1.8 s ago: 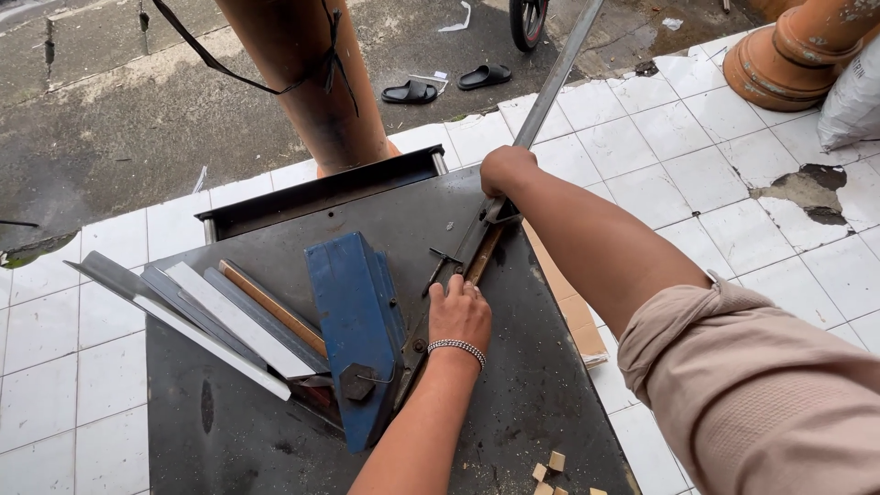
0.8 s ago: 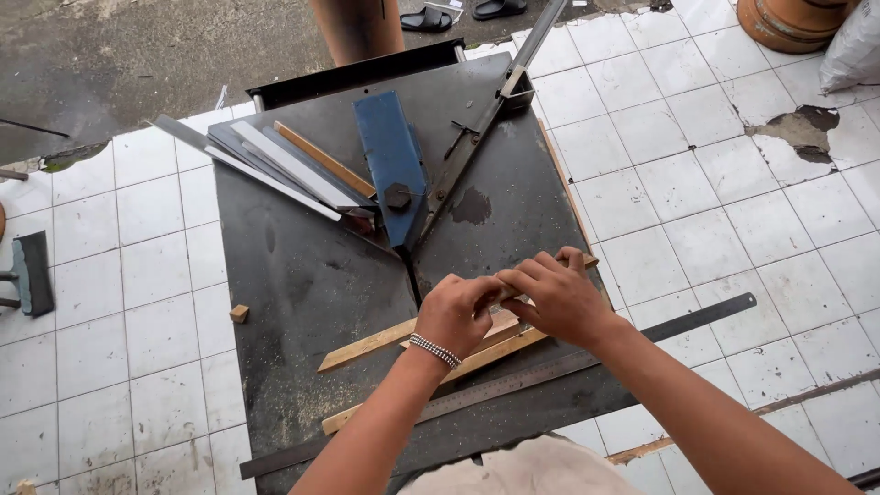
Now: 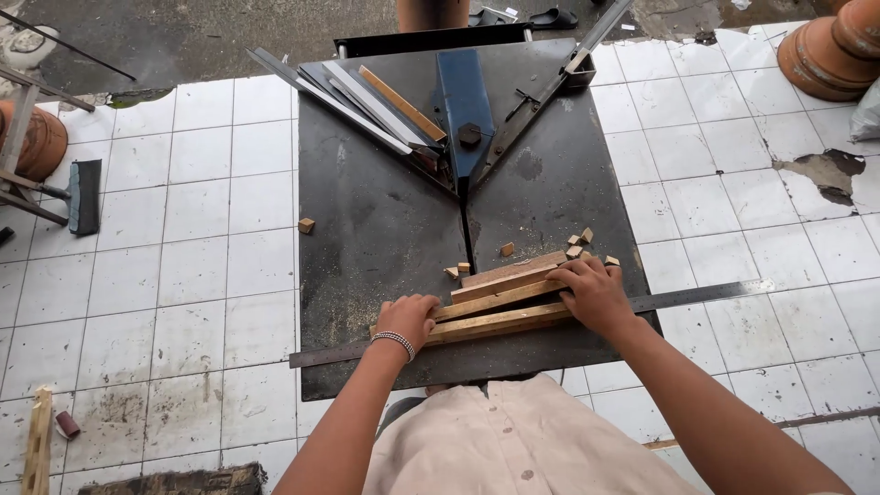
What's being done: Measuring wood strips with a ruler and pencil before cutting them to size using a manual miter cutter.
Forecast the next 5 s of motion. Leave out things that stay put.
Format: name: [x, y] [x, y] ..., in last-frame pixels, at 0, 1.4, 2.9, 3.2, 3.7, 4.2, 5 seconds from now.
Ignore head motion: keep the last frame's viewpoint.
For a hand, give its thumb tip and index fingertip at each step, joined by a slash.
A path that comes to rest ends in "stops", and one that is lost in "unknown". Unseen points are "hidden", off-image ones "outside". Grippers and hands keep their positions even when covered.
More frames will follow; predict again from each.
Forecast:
long pale wood strip with dark notches: [498, 298] [413, 180] [406, 179] [407, 178] [406, 180] [408, 180] [401, 144]
left hand: [430, 320]/[435, 303] [439, 239]/[429, 221] [448, 244]/[442, 207] [448, 245]/[441, 206] [448, 247]/[441, 207] [451, 243]/[440, 205] [440, 205]/[424, 163]
right hand: [562, 294]/[552, 277] [480, 244]/[494, 232] [508, 220]/[512, 238] [486, 229]/[490, 233] [483, 232]/[493, 236] [486, 247]/[479, 225] [525, 194]/[531, 173]

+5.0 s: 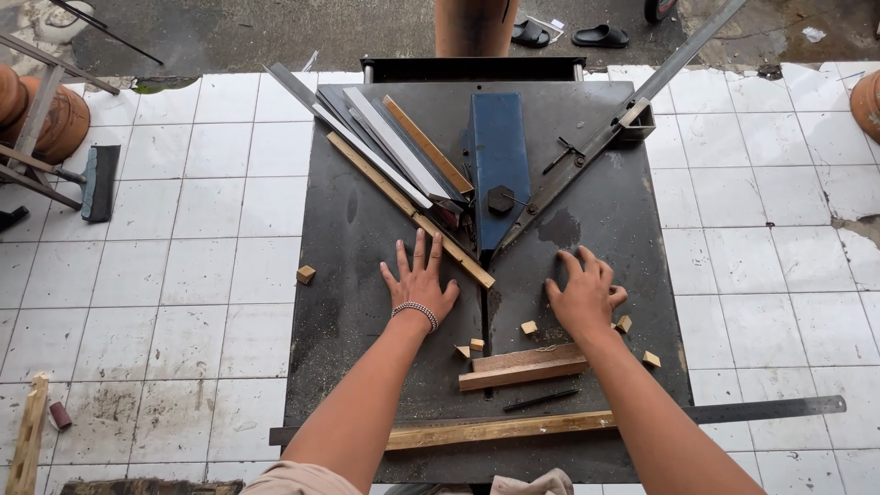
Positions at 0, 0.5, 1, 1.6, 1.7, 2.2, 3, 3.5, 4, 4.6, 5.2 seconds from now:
long pale wood strip with dark notches: [413, 213] [414, 212] [414, 212] [417, 209] [415, 209] [415, 203] [419, 196] [416, 227] [408, 244] [394, 313] [472, 328]
small wood offcut block: hidden hidden hidden hidden hidden hidden hidden hidden [481, 312] [489, 330] [497, 348]
left hand: [451, 285]/[438, 234] [454, 285]/[443, 233] [453, 284]/[443, 234] [464, 268]/[444, 230] [462, 267]/[444, 229] [462, 261]/[444, 224] [464, 253]/[447, 216] [458, 284]/[445, 253] [441, 295]/[441, 271] [471, 324]/[465, 316] [450, 352]/[441, 341]
right hand: [553, 281]/[562, 256] [546, 277]/[570, 248] [545, 278]/[570, 247] [543, 278]/[569, 245] [541, 278]/[569, 243] [542, 273]/[568, 237] [546, 262]/[569, 230] [550, 294]/[574, 263] [481, 340]/[492, 314] [502, 354]/[504, 318] [621, 295]/[608, 295]

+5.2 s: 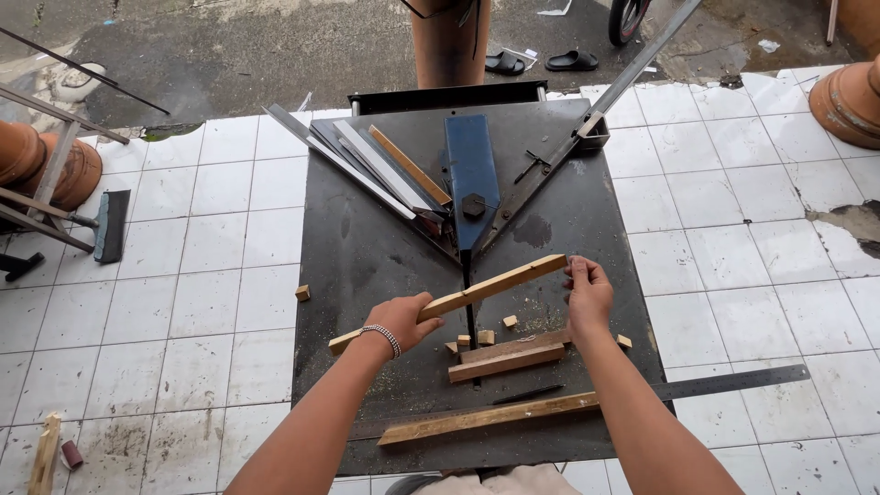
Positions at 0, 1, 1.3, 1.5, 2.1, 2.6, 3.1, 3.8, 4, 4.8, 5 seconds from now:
long pale wood strip with dark notches: [454, 300] [519, 230] [522, 217] [524, 216] [524, 213] [523, 205] [524, 203] [525, 202] [528, 214] [552, 313] [515, 375]
left hand: [436, 322]/[428, 314] [413, 270]/[403, 243] [414, 271]/[400, 241] [413, 272]/[401, 245] [413, 272]/[400, 243] [412, 264]/[401, 237] [411, 249]/[400, 223] [411, 259]/[400, 233] [410, 277]/[399, 249] [410, 373]/[405, 380] [465, 425]/[459, 390]
right hand: [578, 259]/[569, 261] [520, 218]/[538, 198] [523, 202]/[536, 184] [523, 206]/[537, 187] [503, 222]/[524, 198] [500, 214]/[522, 190] unknown

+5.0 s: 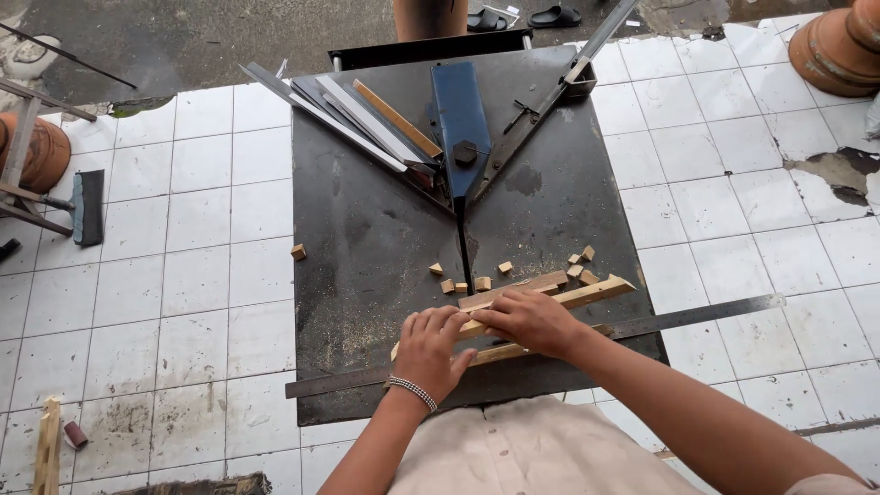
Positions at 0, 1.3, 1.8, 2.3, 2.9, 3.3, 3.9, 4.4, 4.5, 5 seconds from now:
long pale wood strip with dark notches: [516, 315] [506, 337] stops
short reddish wood strip: [513, 290] [513, 290] [513, 290] [513, 290] [513, 290] [524, 290] [451, 281] [439, 255] [429, 246] [418, 206]
left hand: [473, 354]/[467, 321] [460, 281]/[465, 277] [427, 293]/[427, 281] [457, 286]/[457, 276] [560, 255]/[561, 246] [544, 271]/[544, 263] [461, 278]/[461, 262] [397, 245]/[406, 272] [428, 248]/[426, 259] [430, 202]/[410, 198]
right hand: [485, 330]/[477, 317] [483, 273]/[477, 275] [453, 292]/[453, 279] [499, 270]/[494, 271] [615, 246]/[604, 236] [633, 250]/[623, 240] [500, 267]/[498, 261] [481, 255]/[485, 246] [470, 250]/[476, 242] [510, 202]/[516, 196]

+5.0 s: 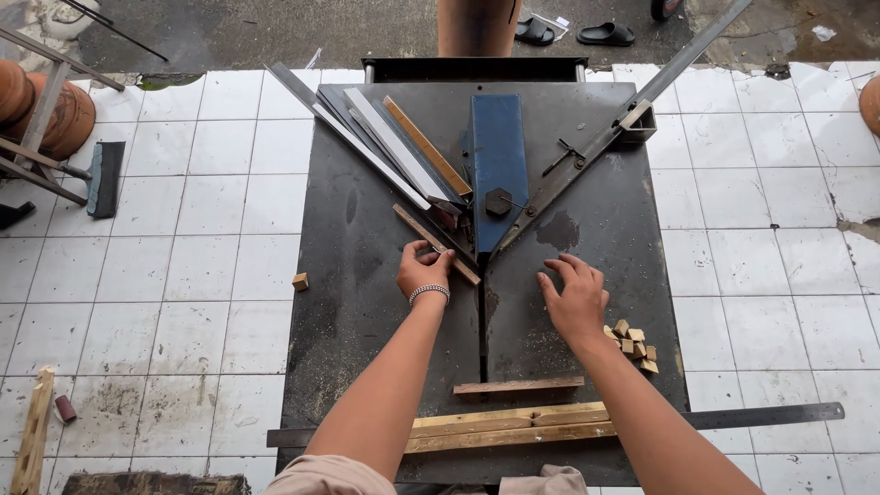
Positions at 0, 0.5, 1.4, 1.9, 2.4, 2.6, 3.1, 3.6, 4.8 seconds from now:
short reddish wood strip: [436, 245] [442, 238] [443, 238] [446, 241] [443, 238] [443, 238] [445, 238] [446, 238] [446, 227]
left hand: [449, 257]/[427, 248] [453, 254]/[429, 230] [450, 248]/[429, 236] [454, 253]/[435, 241] [450, 249]/[433, 237] [451, 250]/[433, 238] [452, 251]/[435, 241] [452, 250]/[436, 237] [453, 231]/[433, 223]
right hand: [541, 274]/[548, 265] [531, 283]/[549, 254] [529, 285]/[549, 254] [529, 285]/[549, 255] [528, 285]/[548, 254] [528, 285]/[548, 254] [527, 286]/[547, 254] [525, 285]/[547, 253] [526, 267]/[545, 235]

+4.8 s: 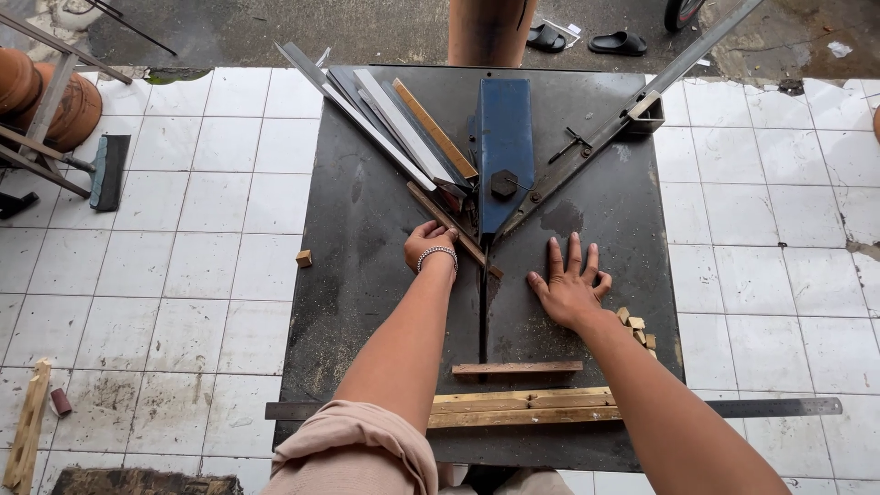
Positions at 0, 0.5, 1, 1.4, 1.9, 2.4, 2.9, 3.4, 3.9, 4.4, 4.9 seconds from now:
long pale wood strip: [517, 417] [517, 417] [517, 417] [517, 417] outside outside stops
long pale wood strip with dark notches: [517, 400] [517, 400] [517, 400] [517, 400] outside outside stops
short reddish wood strip: [451, 228] [449, 264] [431, 289] [482, 395] [379, 446] [350, 452] [326, 469] [317, 475] [318, 464] [318, 454] [318, 445]
long steel ruler: [555, 410] [555, 410] [555, 410] [555, 410] [555, 410] [540, 431] [523, 419] [516, 430] [535, 451] [530, 463] [510, 449]
black pencil: hidden hidden hidden hidden hidden hidden hidden hidden hidden [534, 461] [507, 431]
left hand: [458, 233]/[438, 225] [444, 274]/[445, 260] [433, 295]/[440, 283] [475, 409]/[479, 385] [360, 417]/[387, 419] [320, 431]/[342, 430] [277, 453]/[307, 449] [243, 461]/[303, 428] [289, 445]/[331, 444] [291, 468]/[324, 463] [261, 437]/[309, 420]
right hand: [532, 273]/[552, 241] [520, 310]/[529, 294] [534, 356]/[535, 341] [534, 365]/[514, 379] [507, 483]/[496, 455] [475, 484]/[473, 462] [488, 466]/[491, 469] [507, 461]/[516, 469] [532, 456]/[534, 454] [521, 459]/[517, 440] [500, 426]/[482, 398]

